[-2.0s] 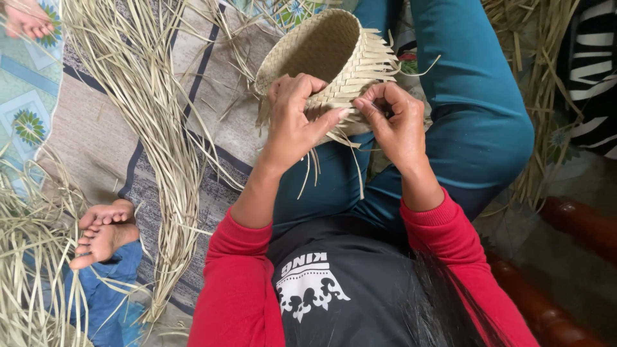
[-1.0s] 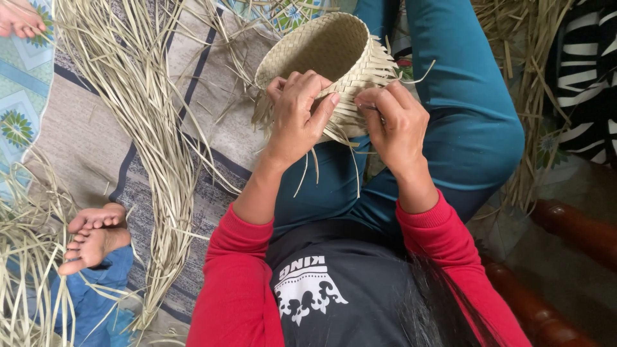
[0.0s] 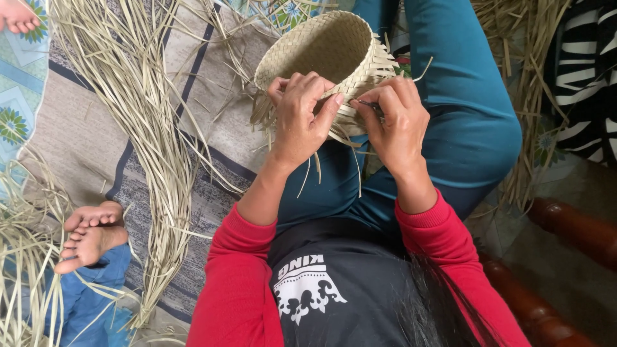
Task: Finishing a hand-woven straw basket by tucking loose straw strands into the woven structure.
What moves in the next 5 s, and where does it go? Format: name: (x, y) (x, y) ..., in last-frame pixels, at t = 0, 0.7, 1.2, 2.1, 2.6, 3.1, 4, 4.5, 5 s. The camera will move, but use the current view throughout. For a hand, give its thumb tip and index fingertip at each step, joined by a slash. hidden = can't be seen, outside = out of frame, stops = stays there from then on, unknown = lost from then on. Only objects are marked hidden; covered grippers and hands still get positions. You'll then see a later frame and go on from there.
woven straw basket: (324, 69) (327, 62) (328, 64) (334, 61) (333, 59) (334, 57) (331, 60) stops
thin metal weaving tool: (368, 103) hidden hidden hidden hidden hidden (354, 103) stops
left hand: (347, 93)/(338, 95) (330, 85)/(340, 71) (335, 89)/(343, 75) (342, 105)/(334, 100) (346, 106)/(348, 100) (343, 100)/(341, 100) (322, 98)/(322, 105) (326, 100)/(323, 107) (320, 100)/(323, 111)
right hand: (350, 98)/(363, 102) (371, 117)/(347, 95) (366, 109)/(348, 93) (355, 99)/(354, 95) (358, 96)/(358, 84) (357, 96)/(352, 94) (346, 98)/(355, 102) stops

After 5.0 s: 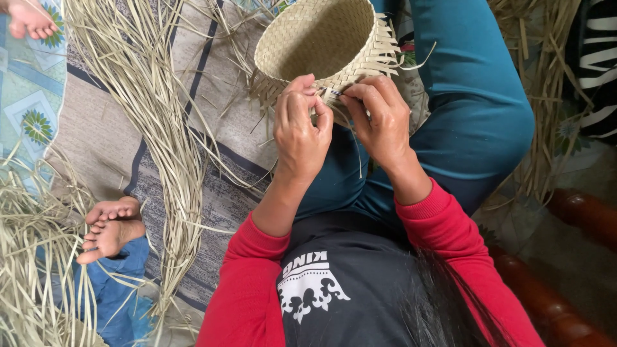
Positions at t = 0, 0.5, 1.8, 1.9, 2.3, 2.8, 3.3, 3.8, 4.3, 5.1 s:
woven straw basket: (323, 52) (326, 52) (326, 52) (324, 51) (322, 54) (333, 60) stops
thin metal weaving tool: (344, 95) (346, 94) (341, 91) (350, 94) (360, 87) (369, 94) (382, 94) (375, 97) stops
left hand: (314, 93)/(317, 105) (316, 91)/(317, 102) (323, 90)/(317, 91) (325, 89)/(316, 84) (334, 93)/(326, 96) (348, 88)/(337, 99) (359, 119)/(365, 83) (351, 107)/(351, 107) (355, 106)/(352, 109) (353, 95)/(354, 93)
right hand: (342, 91)/(346, 92) (342, 90)/(348, 92) (358, 95)/(345, 91) (358, 100)/(349, 89) (344, 102)/(350, 98) (355, 108)/(361, 109) (356, 106)/(364, 110) (354, 107)/(363, 113) (357, 100)/(366, 106) (356, 102)/(362, 107)

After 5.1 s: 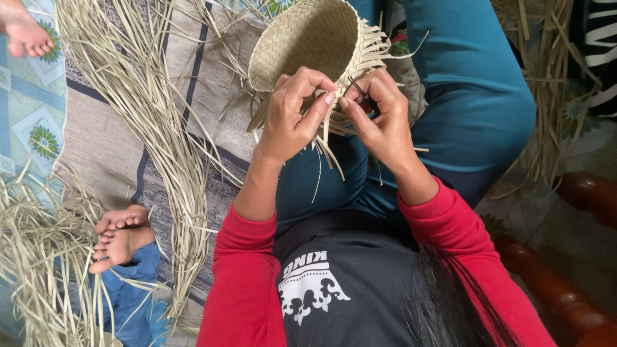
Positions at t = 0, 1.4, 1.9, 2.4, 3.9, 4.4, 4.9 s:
thin metal weaving tool: (359, 89) (360, 86) (368, 79) (363, 105) (362, 87) (361, 83) (365, 81)
left hand: (335, 92)/(335, 90) (332, 102)/(332, 88) (338, 95)/(327, 89) (333, 109)/(343, 100) (327, 93)/(323, 81) (325, 93)/(319, 89) (325, 90)/(316, 96)
right hand: (340, 99)/(347, 102) (344, 93)/(351, 101) (352, 92)/(362, 97) (339, 108)/(353, 108) (352, 92)/(361, 89) (353, 91)/(362, 86) (357, 93)/(357, 88)

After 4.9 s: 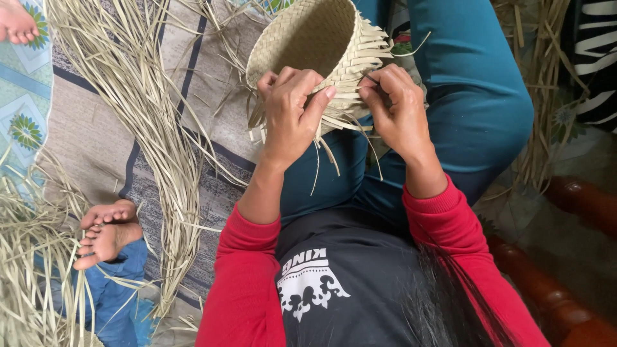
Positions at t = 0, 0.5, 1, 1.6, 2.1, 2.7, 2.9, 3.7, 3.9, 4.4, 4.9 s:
woven straw basket: (316, 58) (318, 58) (312, 59) (314, 57) (317, 55) (320, 53) (323, 52) (322, 51) (321, 51) (320, 47) (324, 46)
thin metal weaving tool: (372, 81) (353, 86) (334, 92) hidden hidden hidden hidden (349, 93) stops
left hand: (334, 87)/(325, 93) (333, 82)/(329, 93) (320, 79)/(318, 87) (328, 90)/(323, 93) (333, 104)/(341, 104) (326, 95)/(323, 92) (324, 93)/(323, 90) (316, 98)/(313, 94) (316, 96)/(314, 92) (316, 92)/(315, 87) (316, 90)/(315, 87)
right hand: (363, 92)/(364, 87) (394, 81)/(388, 74) (357, 105)/(337, 91) (355, 102)/(336, 93) (351, 93)/(340, 87) (349, 89)/(343, 86) (348, 91)/(345, 86) (349, 97)/(350, 90) (349, 98)/(350, 91) (350, 93)/(359, 53) (347, 92)/(350, 50)

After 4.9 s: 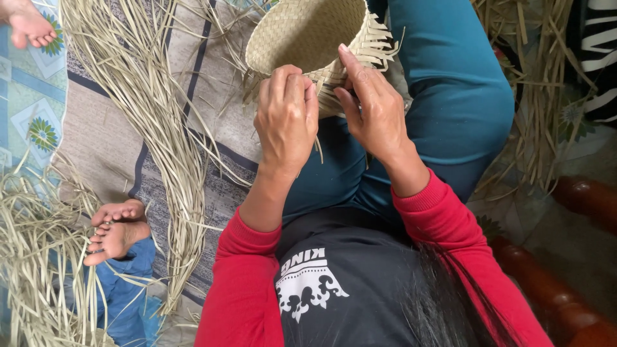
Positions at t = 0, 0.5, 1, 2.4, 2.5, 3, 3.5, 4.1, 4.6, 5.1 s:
woven straw basket: (315, 46) (316, 47) (314, 50) (317, 51) (317, 51) (320, 49) (297, 60) (322, 43) (317, 48) (312, 49)
thin metal weaving tool: (345, 89) (347, 93) (333, 89) (345, 93) (345, 92) (352, 92) (359, 91) (340, 117) stops
left hand: (310, 90)/(308, 87) (306, 91)/(302, 87) (324, 100)/(317, 97) (306, 95)/(305, 89) (305, 93)/(305, 88) (310, 81)/(305, 81) (313, 83)/(305, 90) (330, 91)/(329, 110) (341, 103)/(342, 109) (343, 108)/(341, 110)
right hand: (341, 91)/(340, 49) (342, 91)/(347, 53) (330, 99)/(327, 92) (342, 91)/(342, 85) (344, 91)/(341, 84) (348, 98)/(341, 92) (360, 93)/(359, 83) (339, 103)/(335, 99) (345, 98)/(350, 100) (346, 98)/(344, 97)

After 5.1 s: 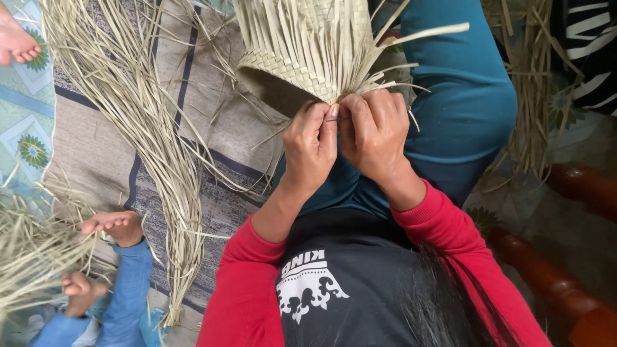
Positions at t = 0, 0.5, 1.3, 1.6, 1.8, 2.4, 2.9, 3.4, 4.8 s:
woven straw basket: (305, 52) (312, 56) (339, 75) (341, 74) (329, 79) (322, 76) (331, 72) (301, 83) (303, 81)
thin metal weaving tool: (338, 119) (348, 133) (354, 186) (351, 170) (351, 166) (379, 148) (386, 119) (357, 109) (355, 105)
left hand: (337, 109)/(336, 112) (337, 111)/(334, 121) (339, 144)/(343, 153) (340, 132)/(345, 138) (344, 134)/(347, 140) (334, 120)/(331, 130) (343, 114)/(343, 118) (325, 95)/(325, 110) (333, 120)/(320, 115)
right hand: (340, 99)/(339, 98) (341, 106)/(344, 104) (353, 136)/(355, 134) (347, 137)/(349, 133) (352, 132)/(353, 126) (359, 131)/(361, 123) (354, 120)/(363, 119) (337, 109)/(341, 110) (337, 113)/(345, 117)

